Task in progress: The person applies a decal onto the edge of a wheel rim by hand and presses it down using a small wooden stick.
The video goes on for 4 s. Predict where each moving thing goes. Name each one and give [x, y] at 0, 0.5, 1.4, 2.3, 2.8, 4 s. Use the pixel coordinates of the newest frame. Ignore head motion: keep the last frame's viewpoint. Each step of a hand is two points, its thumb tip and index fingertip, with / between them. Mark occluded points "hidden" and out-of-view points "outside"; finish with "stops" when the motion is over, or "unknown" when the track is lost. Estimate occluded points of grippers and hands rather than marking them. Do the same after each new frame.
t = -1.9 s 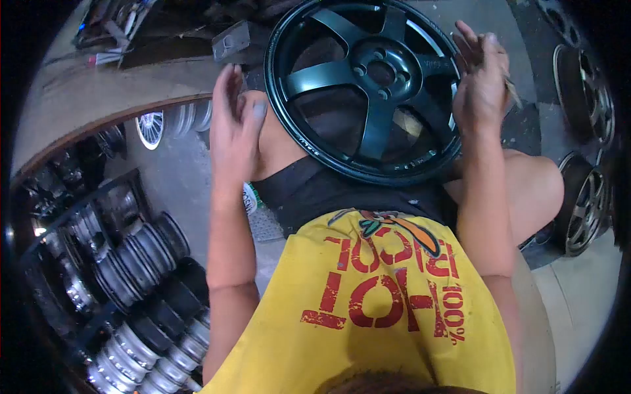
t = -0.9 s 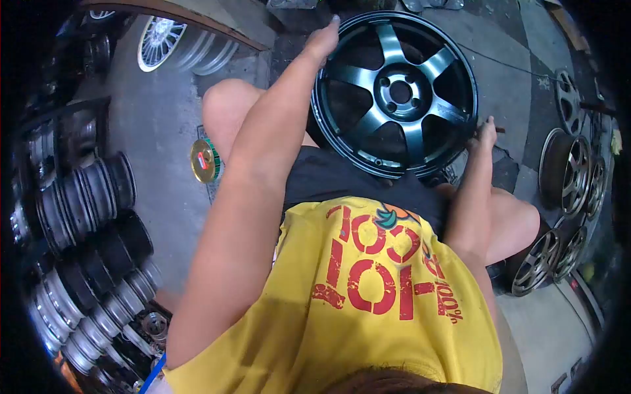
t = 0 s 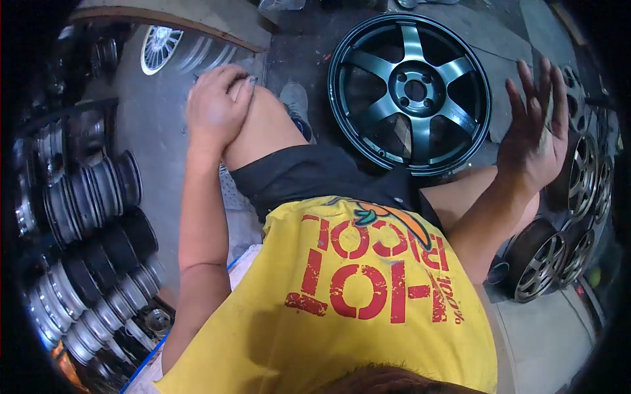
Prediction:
small flat pointed stick tool: [517, 115] [540, 104] hidden [336, 97] stops
left hand: [246, 82]/[240, 72] [320, 88]/[326, 69] [327, 221]/[337, 211] [329, 137]/[330, 102] [326, 130]/[327, 93] [328, 128]/[330, 92]
right hand: [541, 100]/[552, 72] [553, 97]/[554, 64] [389, 47]/[385, 31] [336, 102]/[339, 95] [341, 104]/[341, 95] [342, 99]/[341, 95]

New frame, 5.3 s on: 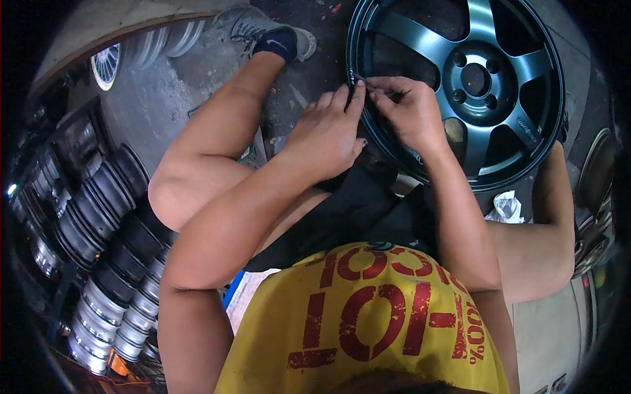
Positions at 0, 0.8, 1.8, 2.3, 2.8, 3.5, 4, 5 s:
small flat pointed stick tool: hidden [374, 89] [405, 89] [422, 95] [415, 79] [394, 91] [392, 91] [397, 86]

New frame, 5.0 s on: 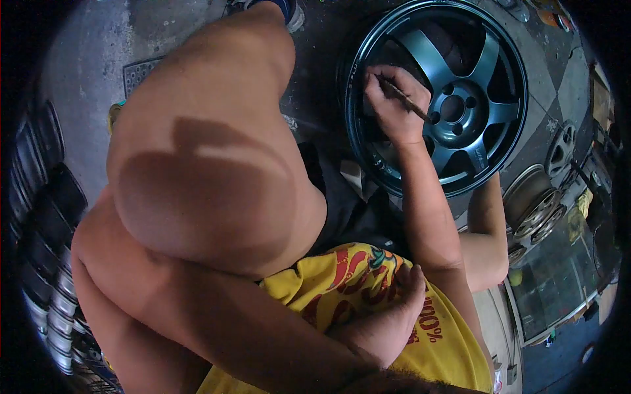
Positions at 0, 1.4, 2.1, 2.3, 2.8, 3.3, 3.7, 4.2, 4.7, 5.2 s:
small flat pointed stick tool: [402, 98] [403, 98] [403, 97] [402, 96] [403, 96] [402, 97] [403, 98] [448, 91] [453, 93] [454, 91]
left hand: [306, 149]/[319, 89] [302, 160]/[321, 108] [304, 175]/[327, 127] [303, 159]/[327, 112] [307, 206]/[333, 168] [309, 205]/[332, 171] [305, 201]/[329, 166] [309, 183]/[334, 148] [368, 276]/[394, 247] [346, 224]/[370, 187]
right hand: [369, 75]/[372, 69] [369, 76]/[372, 70] [369, 74]/[372, 69] [369, 76]/[372, 70] [369, 76]/[373, 70] [369, 76]/[373, 71] [368, 76]/[372, 72] [426, 66]/[425, 65] [427, 68]/[422, 69] [424, 63]/[418, 67]

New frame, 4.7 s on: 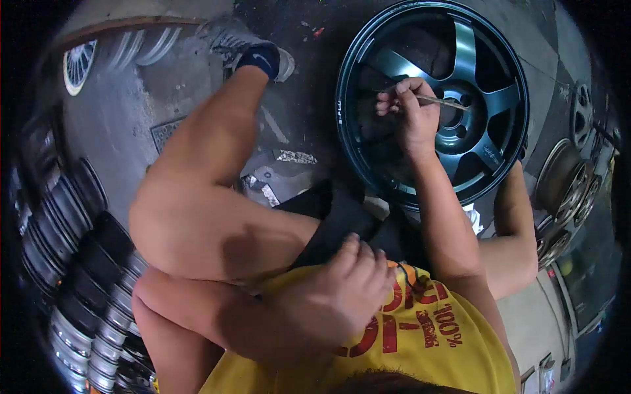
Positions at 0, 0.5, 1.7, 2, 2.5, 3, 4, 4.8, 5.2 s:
teal six-spoke wheel rim: [449, 112] [449, 112] [442, 101] [449, 100] [462, 126] stops
small flat pointed stick tool: [434, 100] [435, 97] [514, 163] [529, 152] [501, 184] [387, 168] [381, 165] [381, 163] [386, 158]
left hand: [367, 295]/[389, 267] [345, 250]/[365, 214] [364, 58]/[351, 66] [380, 89]/[367, 100] [351, 161]/[342, 110] [359, 217]/[368, 171] [358, 212]/[367, 163] [359, 207]/[366, 159] [362, 204]/[369, 157]
right hand: [401, 84]/[397, 86] [395, 81]/[393, 86] [509, 147]/[499, 150] [531, 136]/[516, 137] [533, 192]/[544, 150] [383, 169]/[381, 159] [377, 170]/[381, 163] [376, 166]/[380, 158] [385, 161]/[384, 151]

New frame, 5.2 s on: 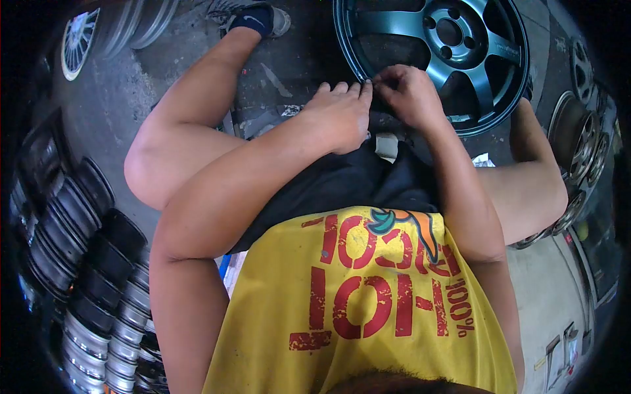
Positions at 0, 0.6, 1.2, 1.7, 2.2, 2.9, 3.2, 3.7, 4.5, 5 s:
small flat pointed stick tool: [381, 84] [395, 68] [397, 71] [390, 91] [372, 90] [419, 76] [405, 76] [396, 72] stops
left hand: [362, 132]/[363, 84] [357, 133]/[358, 83] [353, 134]/[352, 83] [375, 190]/[388, 153] [365, 174]/[371, 140] [365, 167]/[373, 128] [370, 161]/[376, 120] [368, 161]/[375, 125] stops
right hand: [380, 86]/[378, 78] [396, 69]/[396, 64] [395, 72]/[397, 72] [386, 81]/[387, 77] [372, 93]/[369, 86] [388, 70]/[375, 63] [375, 71]/[369, 71] [365, 76]/[363, 72] stops

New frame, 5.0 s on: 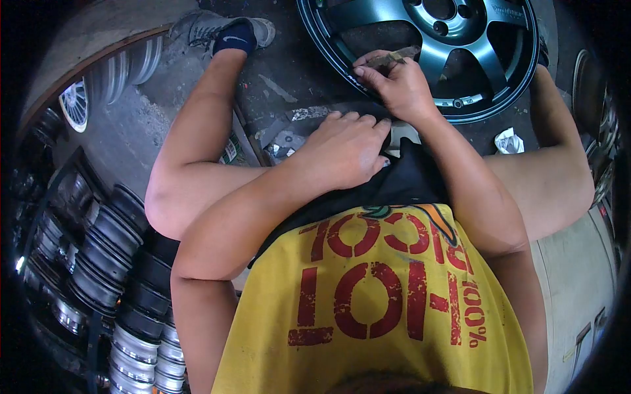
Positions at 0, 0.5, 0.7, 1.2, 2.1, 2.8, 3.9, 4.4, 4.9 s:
small flat pointed stick tool: [388, 59] [391, 60] [391, 60] [389, 59] [387, 56] [409, 49] [394, 62] stops
left hand: [381, 161]/[382, 123] [380, 159]/[381, 121] [379, 157]/[380, 119] [379, 158]/[380, 121] [380, 156]/[381, 119] [389, 158]/[375, 104] [387, 173]/[396, 135] unknown
right hand: [360, 69]/[359, 66] [360, 71]/[359, 70] [360, 69]/[360, 67] [359, 69]/[358, 67] [359, 68]/[359, 66] [372, 59]/[375, 58] [363, 72]/[363, 67] stops

